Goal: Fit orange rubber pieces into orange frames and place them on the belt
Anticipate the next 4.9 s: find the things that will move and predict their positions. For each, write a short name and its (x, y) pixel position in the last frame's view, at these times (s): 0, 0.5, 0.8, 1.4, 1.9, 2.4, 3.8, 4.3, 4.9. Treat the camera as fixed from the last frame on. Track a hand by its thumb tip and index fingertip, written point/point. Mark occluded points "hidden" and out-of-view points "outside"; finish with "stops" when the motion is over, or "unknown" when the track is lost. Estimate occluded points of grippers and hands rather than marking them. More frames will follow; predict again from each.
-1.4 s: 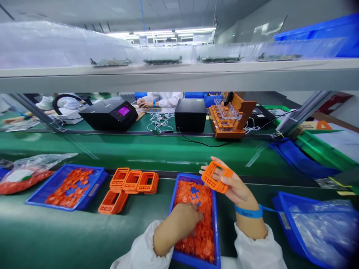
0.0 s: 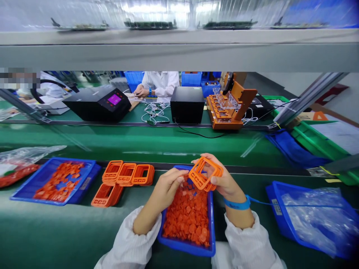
stack of orange plastic frames: (205, 174) (199, 180) (196, 180) (193, 179) (190, 183) (188, 185) (220, 183) (219, 181) (216, 181)
left hand: (183, 177)/(190, 174) (185, 178)/(185, 184) (187, 178)/(182, 177) (184, 176)/(185, 180) (179, 176)/(178, 182) (180, 179)/(180, 186) unknown
right hand: (211, 182)/(202, 157) (200, 186)/(192, 162) (196, 186)/(189, 163) (187, 193)/(184, 167) (182, 202)/(182, 174) (182, 202)/(181, 176) (223, 209)/(232, 176) (222, 205)/(230, 176) (219, 206)/(228, 176)

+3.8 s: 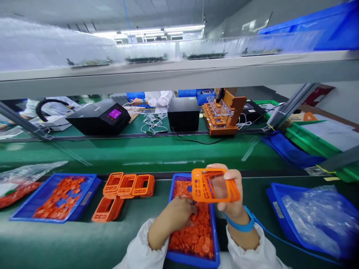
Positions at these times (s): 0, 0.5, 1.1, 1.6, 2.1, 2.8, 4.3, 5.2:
stack of orange plastic frames: (214, 185) (214, 184) (211, 184) (207, 185) (194, 189) (189, 189) (186, 199) (190, 190)
right hand: (218, 210)/(225, 178) (217, 207)/(224, 178) (214, 208)/(222, 179) (208, 209)/(217, 179) (193, 212)/(197, 184) (187, 213)/(190, 184) (186, 230)/(187, 194) (200, 207)/(199, 177)

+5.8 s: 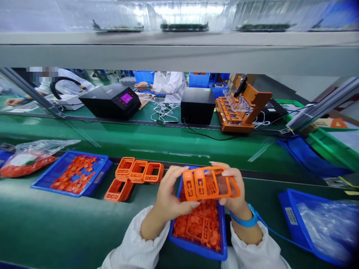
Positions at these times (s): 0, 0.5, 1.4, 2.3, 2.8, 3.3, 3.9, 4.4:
stack of orange plastic frames: (209, 183) (206, 183) (232, 167) (213, 177) (214, 176) (192, 187) (212, 172) (208, 175)
single orange plastic frame: (197, 227) (197, 227) (197, 227) (196, 192) (199, 188) hidden hidden hidden
left hand: (200, 204)/(190, 168) (198, 210)/(189, 167) (202, 197)/(198, 187) (199, 181)/(198, 184) (197, 179)/(195, 178) (193, 170)/(192, 182) (209, 193)/(201, 173) (206, 192)/(202, 173)
right hand: (220, 205)/(222, 176) (214, 207)/(212, 175) (242, 172)/(231, 155) (231, 171)/(213, 160) (222, 188)/(218, 163) (190, 214)/(188, 180) (222, 187)/(220, 161) (216, 193)/(215, 165)

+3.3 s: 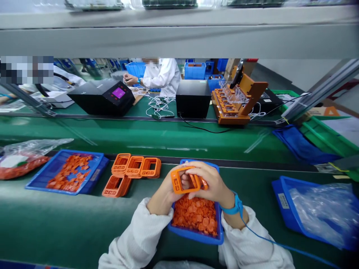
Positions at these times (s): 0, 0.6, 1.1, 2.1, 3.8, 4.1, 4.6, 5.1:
stack of orange plastic frames: (188, 179) (208, 164) (204, 166) (202, 168) (230, 174) (232, 161) (220, 165) (204, 168)
left hand: (189, 162)/(188, 174) (205, 184)/(196, 166) (202, 183)/(198, 165) (205, 183)/(201, 166) (198, 194)/(203, 192) (204, 196)/(205, 193) (195, 184)/(191, 174) (193, 171)/(192, 171)
right hand: (186, 204)/(184, 172) (217, 177)/(215, 153) (211, 183)/(210, 157) (210, 182)/(210, 159) (238, 200)/(243, 167) (248, 177)/(242, 152) (234, 179)/(228, 153) (213, 181)/(209, 155)

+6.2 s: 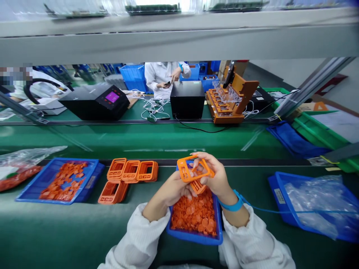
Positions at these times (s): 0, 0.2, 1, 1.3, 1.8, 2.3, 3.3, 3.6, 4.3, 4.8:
stack of orange plastic frames: (195, 172) (196, 171) (205, 170) (208, 169) (192, 172) (192, 173) (216, 172) (216, 167) (207, 163) (198, 176)
left hand: (196, 175)/(200, 178) (196, 175)/(199, 178) (206, 197)/(194, 165) (198, 193)/(188, 166) (190, 189)/(183, 158) (192, 191)/(185, 163) (196, 199)/(200, 196) (200, 191)/(203, 190) (191, 171)/(189, 167) (196, 174)/(197, 169)
right hand: (200, 183)/(198, 157) (200, 183)/(199, 157) (214, 188)/(215, 158) (232, 176)/(229, 152) (197, 194)/(195, 155) (196, 193)/(196, 155) (221, 198)/(227, 154) (222, 188)/(224, 148) (212, 177)/(213, 146) (193, 198)/(207, 164)

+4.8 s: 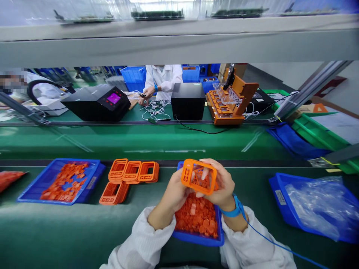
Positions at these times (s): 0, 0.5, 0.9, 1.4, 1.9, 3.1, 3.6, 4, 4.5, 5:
stack of orange plastic frames: (199, 177) (199, 179) (216, 161) (188, 177) (190, 177) outside outside outside stops
left hand: (197, 176)/(198, 171) (193, 179)/(196, 176) (200, 195)/(189, 166) (190, 197)/(180, 162) (191, 194)/(185, 163) (2, 226)/outside (5, 220)/outside (114, 199)/(97, 190) (123, 195)/(116, 194) (121, 204)/(113, 201)
right hand: (194, 199)/(208, 166) (195, 200)/(211, 167) (234, 169)/(232, 145) (197, 198)/(196, 160) (201, 206)/(197, 159) unknown

